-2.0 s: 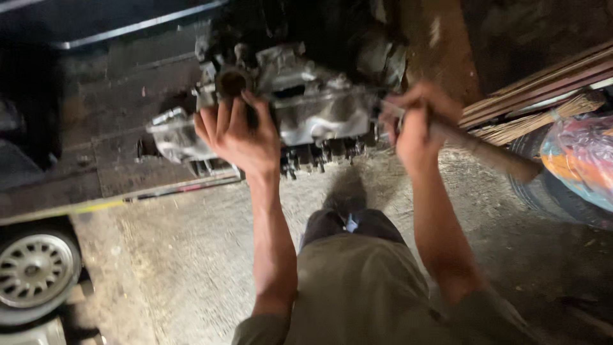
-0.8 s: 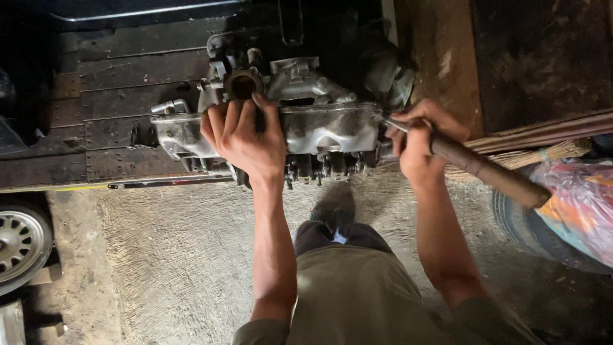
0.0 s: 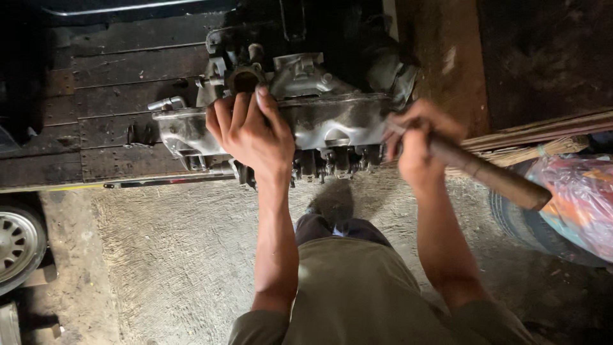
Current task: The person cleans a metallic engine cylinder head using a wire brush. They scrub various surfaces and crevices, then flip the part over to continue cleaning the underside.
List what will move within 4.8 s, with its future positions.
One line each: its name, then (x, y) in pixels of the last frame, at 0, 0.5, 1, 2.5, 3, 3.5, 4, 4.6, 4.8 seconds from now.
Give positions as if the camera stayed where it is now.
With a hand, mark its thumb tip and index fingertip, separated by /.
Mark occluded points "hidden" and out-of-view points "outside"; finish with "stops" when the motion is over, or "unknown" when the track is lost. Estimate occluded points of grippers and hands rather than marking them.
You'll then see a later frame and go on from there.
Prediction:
wire brush with wooden handle: (464, 161) (475, 145) (474, 144) (440, 175) (447, 168) (465, 146) (448, 176) (453, 167) (453, 160)
left hand: (256, 92)/(263, 99) (255, 92)/(264, 103) (255, 87)/(259, 97) (270, 91)/(271, 99) (271, 91)/(272, 97) (272, 91)/(273, 98) (271, 85)/(274, 96) stops
right hand: (419, 125)/(394, 131) (412, 103)/(395, 123) (417, 103)/(399, 117) (415, 132)/(391, 142) (412, 125)/(393, 139) (433, 116)/(409, 127) (424, 141)/(397, 143) (415, 128)/(396, 140) (413, 123)/(398, 135)

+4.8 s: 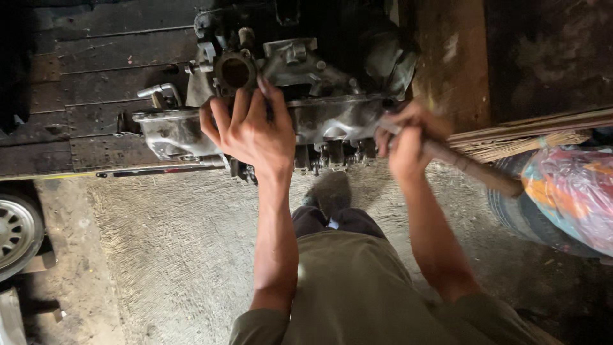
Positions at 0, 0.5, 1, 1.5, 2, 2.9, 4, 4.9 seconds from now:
wire brush with wooden handle: (448, 156) (456, 141) (456, 156) (420, 167) (447, 176) (472, 143) (412, 181) (431, 179)
right hand: (408, 119)/(393, 130) (405, 123)/(388, 135) (421, 115)/(401, 124) (399, 139)/(378, 147) (400, 121)/(393, 136) (450, 120)/(425, 123) (400, 159)/(381, 150) (413, 145)/(393, 145)

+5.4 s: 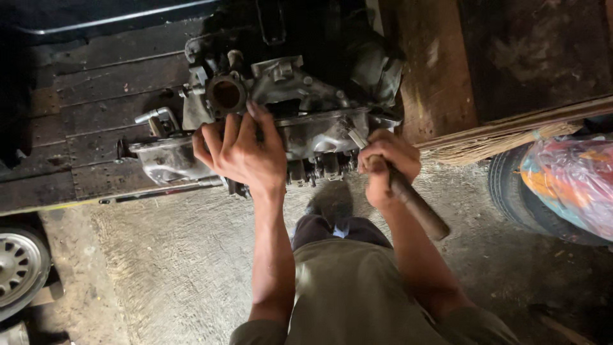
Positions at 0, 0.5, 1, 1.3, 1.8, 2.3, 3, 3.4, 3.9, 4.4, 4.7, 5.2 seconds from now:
wire brush with wooden handle: (396, 181) (423, 174) (395, 180) (401, 182) (426, 179) (389, 182) (426, 168) (409, 179) (420, 180) (408, 175) (422, 173) (428, 172)
right hand: (386, 163)/(367, 160) (402, 150)/(384, 151) (386, 162)/(368, 160) (385, 166)/(365, 160) (407, 148)/(392, 157) (382, 168)/(360, 162) (405, 147)/(398, 154) (390, 148)/(375, 155) (394, 152)/(382, 162) (392, 146)/(378, 157) (402, 143)/(390, 152) (404, 144)/(392, 153)

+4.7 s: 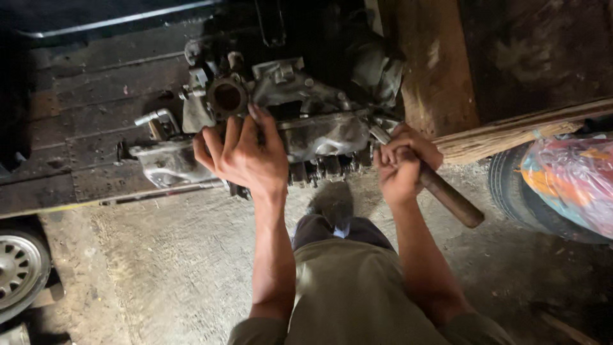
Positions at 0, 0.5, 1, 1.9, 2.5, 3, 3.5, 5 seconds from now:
wire brush with wooden handle: (423, 173) (430, 172) (409, 182) (402, 188) (423, 181) (412, 192) (398, 190) (426, 173)
right hand: (403, 144)/(391, 152) (405, 144)/(393, 154) (390, 152)/(376, 162) (382, 158)/(368, 166) (401, 160)/(384, 164) (398, 162)/(381, 164) (392, 173)/(375, 171) (410, 151)/(402, 158)

